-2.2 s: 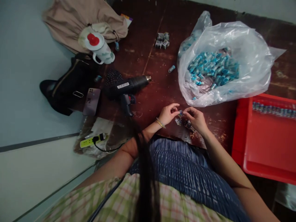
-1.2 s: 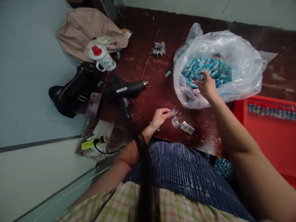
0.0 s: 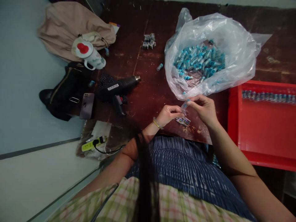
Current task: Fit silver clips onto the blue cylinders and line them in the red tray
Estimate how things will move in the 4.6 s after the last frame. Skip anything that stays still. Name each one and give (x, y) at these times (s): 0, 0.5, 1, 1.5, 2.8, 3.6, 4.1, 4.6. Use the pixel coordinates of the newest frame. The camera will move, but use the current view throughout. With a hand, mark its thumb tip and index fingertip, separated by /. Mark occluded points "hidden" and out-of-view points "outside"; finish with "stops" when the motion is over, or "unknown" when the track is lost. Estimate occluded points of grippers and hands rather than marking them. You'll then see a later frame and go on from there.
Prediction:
small clear cylinder with blue cap: (185, 104) (187, 105) (188, 112) (188, 115) (247, 100) hidden hidden hidden
silver printed sleeve clip: (183, 110) (183, 110) (185, 114) (187, 117) (244, 104) hidden hidden hidden
silver printed sleeve clip: hidden hidden hidden hidden hidden (172, 111) (174, 109) (175, 107)
left hand: (187, 114)/(181, 116) (185, 112)/(182, 112) (187, 113)/(188, 113) (190, 114)/(192, 112) (187, 111)/(187, 105) (170, 111)/(169, 111) (176, 107)/(172, 111) (175, 105)/(173, 107)
right hand: (187, 101)/(190, 102) (186, 103)/(190, 103) (185, 116)/(188, 113) (185, 118)/(187, 113) (234, 104)/(236, 100) (184, 108)/(181, 105) (175, 106)/(174, 107) (177, 104)/(177, 106)

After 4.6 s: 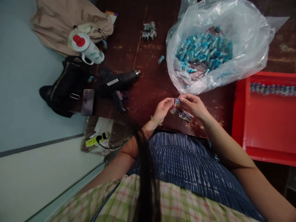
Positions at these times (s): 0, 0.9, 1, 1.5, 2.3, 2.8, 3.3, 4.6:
small clear cylinder with blue cap: hidden hidden hidden (184, 97) (183, 109) (190, 108) (258, 93) (251, 98)
silver printed sleeve clip: (177, 102) (174, 101) (174, 100) (179, 104) (182, 111) (188, 110) hidden hidden
left hand: (177, 100)/(175, 102) (176, 103)/(173, 106) (176, 103)/(173, 105) (182, 106)/(176, 109) (186, 109)/(186, 110) (188, 107)/(187, 101) (166, 106)/(167, 106) (174, 106)/(173, 109)
right hand: (179, 99)/(179, 101) (189, 69)/(186, 68) (189, 70)/(188, 69) (184, 99)/(181, 96) (182, 111)/(181, 110) (188, 111)/(190, 108) (257, 90)/(256, 91) (175, 105)/(175, 107)

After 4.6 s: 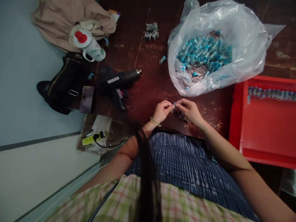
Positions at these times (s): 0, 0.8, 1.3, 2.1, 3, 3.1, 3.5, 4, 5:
small clear cylinder with blue cap: hidden (196, 75) (193, 75) (187, 83) (180, 113) (180, 113) (186, 112) (209, 108) (251, 101)
silver printed sleeve clip: (175, 105) (174, 102) (174, 106) (175, 105) (179, 113) (179, 113) (185, 114) hidden hidden
left hand: (174, 106)/(173, 109) (175, 104)/(171, 106) (176, 107)/(171, 108) (175, 108)/(172, 109) (182, 112)/(182, 114) (182, 112)/(182, 114) (186, 111)/(184, 108) (166, 105)/(167, 105) (166, 106)/(166, 108)
right hand: (175, 105)/(176, 107) (200, 76)/(200, 72) (198, 79)/(193, 77) (184, 88)/(184, 86) (177, 116)/(178, 113) (177, 117)/(178, 113) (184, 115)/(186, 111) unknown

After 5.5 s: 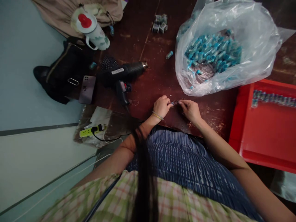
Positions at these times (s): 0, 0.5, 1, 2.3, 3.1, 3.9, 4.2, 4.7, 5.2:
small clear cylinder with blue cap: hidden hidden hidden (183, 97) (189, 94) (181, 110) (184, 108) (187, 108) (263, 103)
silver printed sleeve clip: (174, 103) (178, 100) (173, 101) (172, 102) (177, 100) (179, 111) (182, 111) (184, 111) hidden
left hand: (173, 105)/(171, 105) (176, 101)/(174, 105) (171, 100)/(171, 104) (172, 103)/(168, 103) (176, 103)/(173, 105) (182, 107)/(180, 109) (184, 107)/(184, 106) (187, 108)/(186, 105) (175, 101)/(174, 99)
right hand: (178, 102)/(178, 106) (181, 94)/(182, 98) (214, 63)/(215, 63) (182, 97)/(184, 99) (190, 91)/(192, 94) (179, 110)/(180, 110) (182, 109)/(183, 109) (183, 110)/(186, 104) (266, 98)/(265, 101)

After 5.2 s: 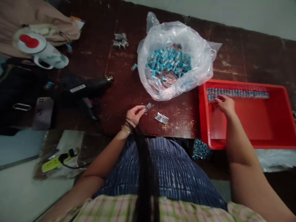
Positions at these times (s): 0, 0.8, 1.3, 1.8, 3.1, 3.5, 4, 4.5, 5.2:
small clear cylinder with blue cap: hidden hidden hidden hidden (153, 105) (154, 106) (154, 107) (155, 108) (159, 107)
silver printed sleeve clip: (149, 106) (149, 106) (144, 108) (143, 107) (150, 110) (149, 111) (152, 113) stops
left hand: (145, 109)/(145, 108) (144, 105)/(145, 106) (146, 105)/(144, 110) (146, 107)/(144, 110) (151, 110)/(148, 116) (151, 110)/(148, 116) (155, 113)/(151, 117) stops
right hand: (217, 94)/(217, 97) (157, 105)/(154, 104) (145, 107)/(145, 106) (162, 83)/(160, 82) (154, 102)/(157, 103) (154, 104)/(158, 105) (155, 105)/(159, 106) (157, 106)/(160, 107) (159, 106)/(163, 107)

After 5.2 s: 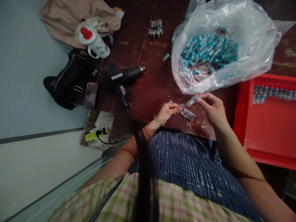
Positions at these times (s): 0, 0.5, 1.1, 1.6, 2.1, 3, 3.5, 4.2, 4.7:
small clear cylinder with blue cap: (192, 101) (189, 103) (190, 104) (184, 110) (184, 110) (199, 111) (207, 111) (267, 100) (267, 100)
silver printed sleeve clip: (182, 107) (183, 109) (184, 109) (182, 112) (183, 112) (198, 112) (205, 113) hidden hidden
left hand: (185, 109)/(180, 112) (185, 110)/(181, 113) (186, 110)/(182, 113) (186, 108)/(185, 110) (186, 107)/(187, 109) (199, 111)/(201, 109) (197, 109)/(199, 108) (168, 103)/(167, 102) (163, 107)/(167, 102)
right hand: (194, 99)/(196, 101) (191, 102)/(193, 103) (192, 101)/(194, 103) (184, 111)/(184, 110) (184, 111)/(183, 110) (197, 113)/(200, 112) (214, 109)/(219, 102) (215, 104)/(216, 96) (171, 104)/(170, 105)

